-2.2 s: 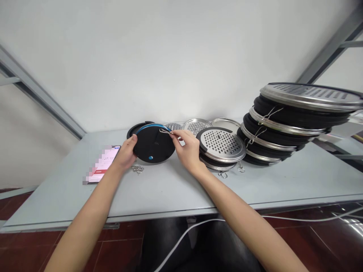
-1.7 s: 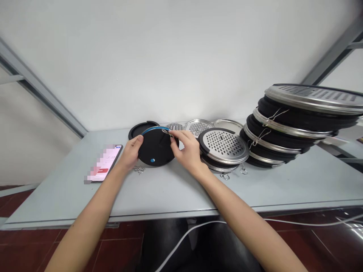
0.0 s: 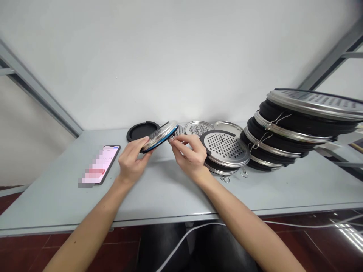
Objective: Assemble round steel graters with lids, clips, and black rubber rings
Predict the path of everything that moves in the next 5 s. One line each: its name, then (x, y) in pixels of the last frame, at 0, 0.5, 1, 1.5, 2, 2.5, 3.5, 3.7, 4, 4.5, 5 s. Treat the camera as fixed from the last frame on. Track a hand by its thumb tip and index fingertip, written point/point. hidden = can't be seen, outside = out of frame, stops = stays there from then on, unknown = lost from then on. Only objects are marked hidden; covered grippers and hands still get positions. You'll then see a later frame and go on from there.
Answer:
round steel grater with black cover and blue rim: (160, 137) (159, 140) (158, 145) (158, 143) (157, 146) (157, 147) (159, 147) (159, 147) (159, 147) (157, 141) (156, 140)
left hand: (153, 149)/(150, 140) (156, 150)/(153, 143) (151, 144)/(150, 142) (155, 146)/(152, 145) (144, 138)/(146, 143) (145, 138)/(146, 143) (147, 141)/(148, 143) (147, 141)/(148, 143) (148, 141)/(148, 144) (151, 145)/(146, 142) (151, 147)/(148, 140)
right hand: (174, 142)/(167, 142) (176, 138)/(169, 140) (174, 136)/(170, 136) (174, 135)/(169, 136) (175, 137)/(171, 134) (176, 136)/(174, 137) (176, 134)/(173, 137) stops

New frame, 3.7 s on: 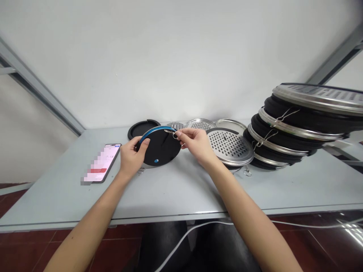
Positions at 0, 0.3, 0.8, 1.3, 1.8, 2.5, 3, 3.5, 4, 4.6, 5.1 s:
round steel grater with black cover and blue rim: (159, 146) (160, 145) (157, 139) (157, 138) (157, 139) (150, 140) (154, 140) (153, 140) (163, 147) (166, 153) (166, 154)
left hand: (148, 139)/(148, 141) (149, 139)/(149, 142) (151, 143)/(147, 141) (151, 145)/(148, 138) (153, 146)/(150, 138) (145, 140)/(143, 137) (151, 145)/(149, 137) (150, 144)/(147, 137) (160, 155)/(159, 147) (169, 169)/(173, 162) (164, 172)/(161, 142)
right hand: (176, 132)/(174, 136) (175, 132)/(175, 135) (175, 132)/(174, 133) (174, 133)/(174, 135) (174, 133)/(174, 134) (174, 138)/(169, 138) (178, 133)/(173, 135) (178, 138)/(172, 134) (184, 129)/(176, 129) (175, 145)/(168, 143) (170, 151)/(170, 144)

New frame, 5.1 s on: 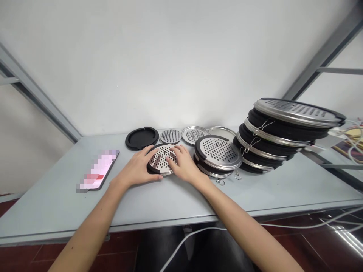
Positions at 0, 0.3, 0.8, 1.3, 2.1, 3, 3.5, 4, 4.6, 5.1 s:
round steel grater with black cover and blue rim: (163, 160) (163, 160) (165, 160) (168, 164) (168, 162) (168, 158) (166, 154) (165, 157) (163, 158) (205, 133)
left hand: (161, 178)/(159, 149) (161, 179)/(160, 150) (162, 178)/(160, 151) (157, 181)/(160, 160) (155, 161)/(158, 161) (155, 162)/(158, 156) (154, 157)/(153, 149) (156, 161)/(155, 154) (158, 164)/(154, 157) (143, 147)/(145, 142)
right hand: (168, 157)/(168, 150) (168, 159)/(169, 149) (168, 157)/(168, 153) (167, 161)/(166, 155) (166, 187)/(161, 158) (164, 170)/(161, 165) (174, 151)/(169, 149) (167, 163)/(164, 152) (170, 159)/(166, 158) (215, 138)/(208, 129)

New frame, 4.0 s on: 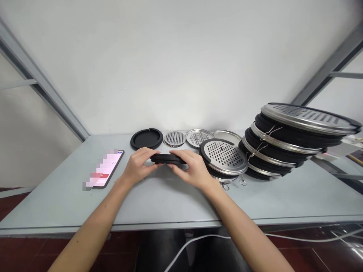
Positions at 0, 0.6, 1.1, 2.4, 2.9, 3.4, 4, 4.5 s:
round steel grater with black cover and blue rim: (168, 159) (166, 159) (210, 137) (223, 148) stops
left hand: (160, 162)/(160, 155) (162, 165)/(159, 158) (148, 148)/(150, 143) (156, 154)/(159, 155) (157, 156)/(160, 158) (158, 156)/(161, 158) (156, 155)/(159, 156) (153, 148)/(153, 143)
right hand: (172, 164)/(169, 153) (174, 161)/(171, 160) (221, 142)/(213, 132) (242, 172)/(236, 159) (243, 172)/(237, 161) (245, 173)/(239, 162) (167, 155)/(166, 145) (170, 157)/(173, 145)

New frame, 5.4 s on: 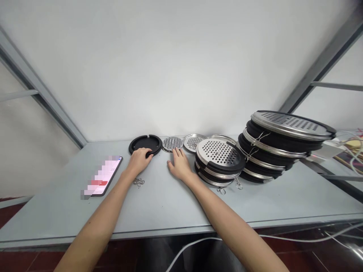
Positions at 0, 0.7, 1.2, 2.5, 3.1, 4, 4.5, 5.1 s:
black rubber cover: (146, 145) (146, 144) (147, 142) (145, 141) (155, 140) (146, 139) (145, 144) (144, 144)
right hand: (169, 161)/(173, 149) (168, 161)/(170, 152) (169, 161)/(173, 151) (169, 160)/(171, 151) (172, 158)/(171, 153) (170, 155)/(165, 153) stops

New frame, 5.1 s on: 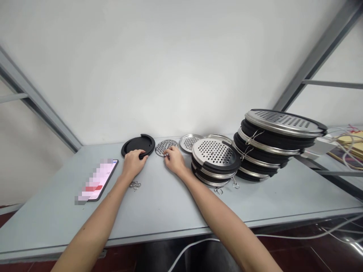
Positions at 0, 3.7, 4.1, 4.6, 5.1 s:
plain round steel lid: (220, 137) (216, 135) (189, 113) (144, 169) (159, 173)
right hand: (167, 156)/(163, 155) (209, 137)/(212, 133) (190, 116)/(191, 116) (160, 172)/(154, 167) (164, 184)/(165, 182)

